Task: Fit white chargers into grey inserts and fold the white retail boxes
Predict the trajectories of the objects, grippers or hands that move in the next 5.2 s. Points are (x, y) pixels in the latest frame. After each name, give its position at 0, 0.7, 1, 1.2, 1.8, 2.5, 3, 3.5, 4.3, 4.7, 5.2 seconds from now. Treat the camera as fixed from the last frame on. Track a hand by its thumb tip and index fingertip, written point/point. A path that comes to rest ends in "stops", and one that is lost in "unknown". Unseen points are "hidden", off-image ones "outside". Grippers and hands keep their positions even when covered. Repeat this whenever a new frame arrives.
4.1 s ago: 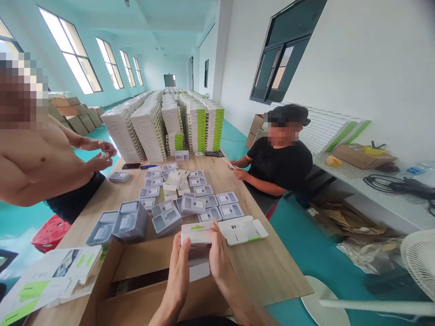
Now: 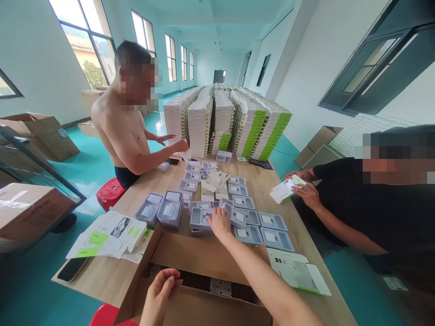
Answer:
grey plastic insert: (203, 216) (205, 230) (206, 239) (212, 253) (243, 255) (242, 261) (248, 255) (221, 236) (209, 222) stops
grey plastic insert: hidden hidden hidden hidden hidden hidden hidden (274, 256) (282, 285) (248, 261) (251, 251)
grey plastic insert: hidden hidden hidden hidden hidden hidden hidden (275, 260) (284, 289) (236, 268) (224, 267)
left hand: (177, 271)/(175, 272) (205, 232)/(203, 236) (205, 242)/(204, 245) (211, 249)/(210, 245) (249, 269)/(243, 259) (245, 265)/(240, 262) (248, 264)/(243, 264) (217, 240)/(214, 238) (212, 222)/(213, 223) (241, 262)/(239, 252) (220, 255)/(231, 258)
right hand: (207, 217)/(210, 212) (206, 232)/(204, 235) (222, 239)/(220, 245) (238, 240)/(233, 237) (249, 271)/(246, 266) (259, 264)/(254, 256) (247, 270)/(241, 252) (280, 261)/(267, 255) (285, 294)/(275, 287) (235, 284)/(232, 269) (251, 283)/(237, 263)

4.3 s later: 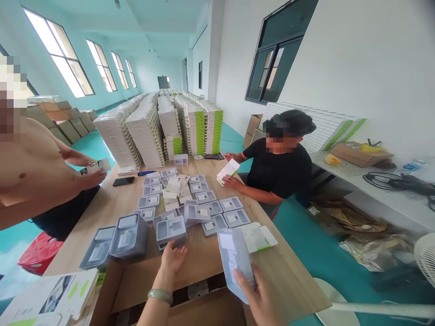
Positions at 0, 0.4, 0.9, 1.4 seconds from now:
grey plastic insert: (235, 261) (203, 257) (206, 246) (189, 264)
grey plastic insert: (237, 264) (193, 269) (183, 275) (175, 281)
left hand: (175, 233)/(179, 233) (194, 262)/(197, 252) (176, 265)/(191, 262) (162, 262)/(172, 253)
right hand: (235, 268)/(233, 266) (193, 287)/(191, 272) (210, 275)/(195, 264) (178, 302)/(170, 274)

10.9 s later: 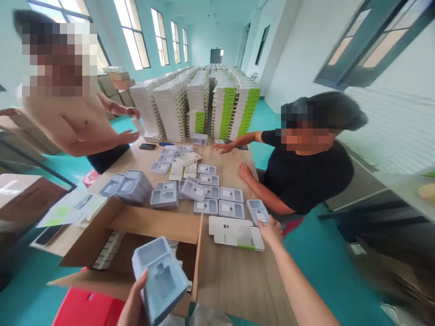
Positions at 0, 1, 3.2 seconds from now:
grey plastic insert: (258, 212) (248, 224) (248, 224)
grey plastic insert: (160, 278) (167, 306) outside
left hand: (153, 267)/(160, 264) (153, 296)/(159, 307) outside/(76, 311)
right hand: (255, 217)/(261, 213) (168, 316)/(167, 277) (168, 253)/(172, 251)

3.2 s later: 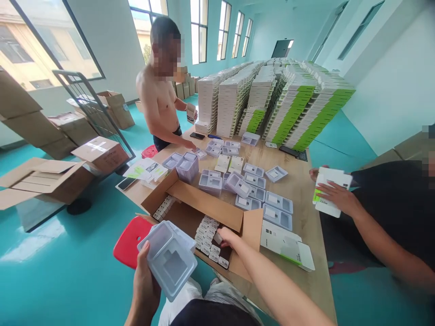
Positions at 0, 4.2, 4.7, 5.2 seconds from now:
grey plastic insert: (168, 258) hidden hidden (199, 228)

